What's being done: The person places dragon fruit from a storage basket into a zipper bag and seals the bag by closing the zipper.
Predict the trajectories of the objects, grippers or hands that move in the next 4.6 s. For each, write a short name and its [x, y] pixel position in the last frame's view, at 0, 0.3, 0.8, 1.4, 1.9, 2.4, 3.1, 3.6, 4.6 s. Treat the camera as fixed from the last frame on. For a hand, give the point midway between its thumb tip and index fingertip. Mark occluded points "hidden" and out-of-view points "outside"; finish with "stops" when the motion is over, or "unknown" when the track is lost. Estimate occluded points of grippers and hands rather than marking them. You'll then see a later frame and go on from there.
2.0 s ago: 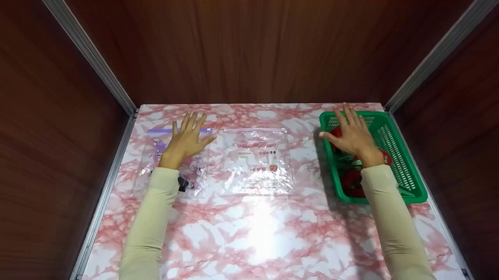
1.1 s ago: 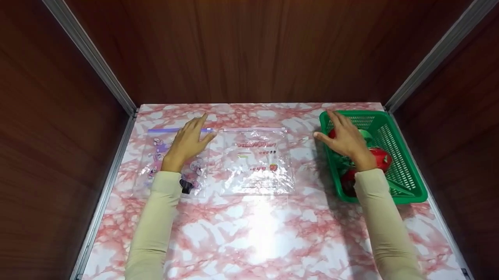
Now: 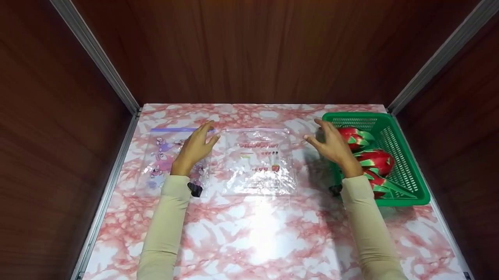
left hand: [221, 126] [222, 126] [225, 129] [227, 133] [228, 136] [230, 141] [231, 147] [231, 149] [230, 152]
right hand: [313, 127] [310, 128] [307, 130] [304, 132] [301, 136] [298, 140] [296, 145] [296, 148] [296, 152]

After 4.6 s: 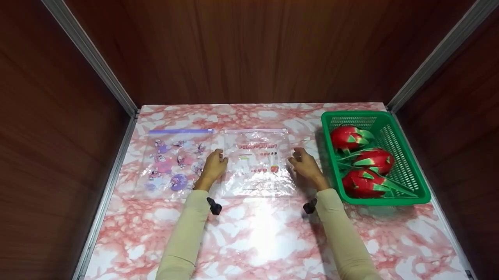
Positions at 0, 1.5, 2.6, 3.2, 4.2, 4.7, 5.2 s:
left hand: [229, 153] [227, 152] [227, 148] [227, 142] [235, 133] [253, 125] [257, 123]

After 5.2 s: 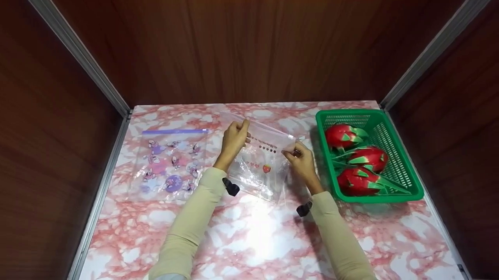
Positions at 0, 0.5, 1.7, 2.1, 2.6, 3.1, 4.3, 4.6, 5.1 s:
clear zipper bag with pink zip and strawberry print: [254, 157] [252, 156] [256, 155] [258, 156] [261, 157] [263, 160] stops
left hand: [251, 123] [251, 125] [262, 124] [261, 125] [270, 129] [274, 135] [257, 139] [253, 138] [245, 138]
right hand: [288, 150] [286, 151] [271, 168] [279, 157] [277, 141] [276, 137] [289, 143] [291, 145] [294, 145]

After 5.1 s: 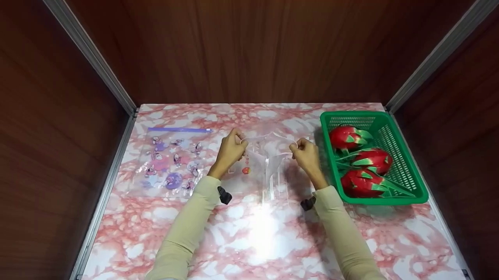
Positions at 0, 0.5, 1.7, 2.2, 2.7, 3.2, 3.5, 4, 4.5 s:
clear zipper bag with pink zip and strawberry print: [266, 161] [264, 161] [263, 160] [260, 158] [258, 158] stops
right hand: [298, 145] [299, 145] [289, 144] [291, 142] [297, 139] [304, 133] [307, 132] [314, 128] [321, 127]

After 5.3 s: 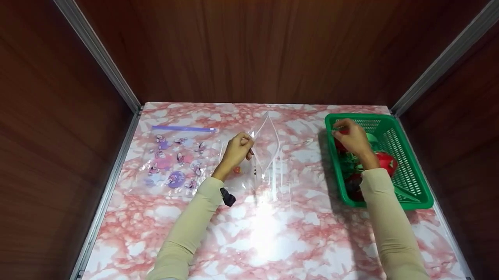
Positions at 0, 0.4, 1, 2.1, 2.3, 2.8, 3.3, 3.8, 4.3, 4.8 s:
right hand: [338, 126] [342, 126] [350, 129] [354, 135] [354, 136] [357, 138] [360, 140] [356, 140] stops

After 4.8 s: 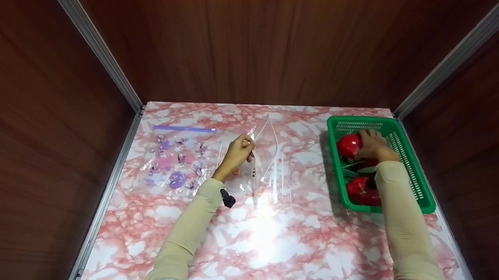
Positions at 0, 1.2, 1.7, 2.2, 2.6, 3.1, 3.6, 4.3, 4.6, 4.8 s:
red dragon fruit with green tips: [352, 145] [353, 144] [352, 141] [355, 136] [355, 132] [355, 131] [353, 131] [349, 128] [344, 127] [340, 126]
right hand: [358, 142] [358, 141] [358, 138] [359, 134] [359, 130] [358, 129] [355, 129] [351, 124] [346, 122] [342, 122]

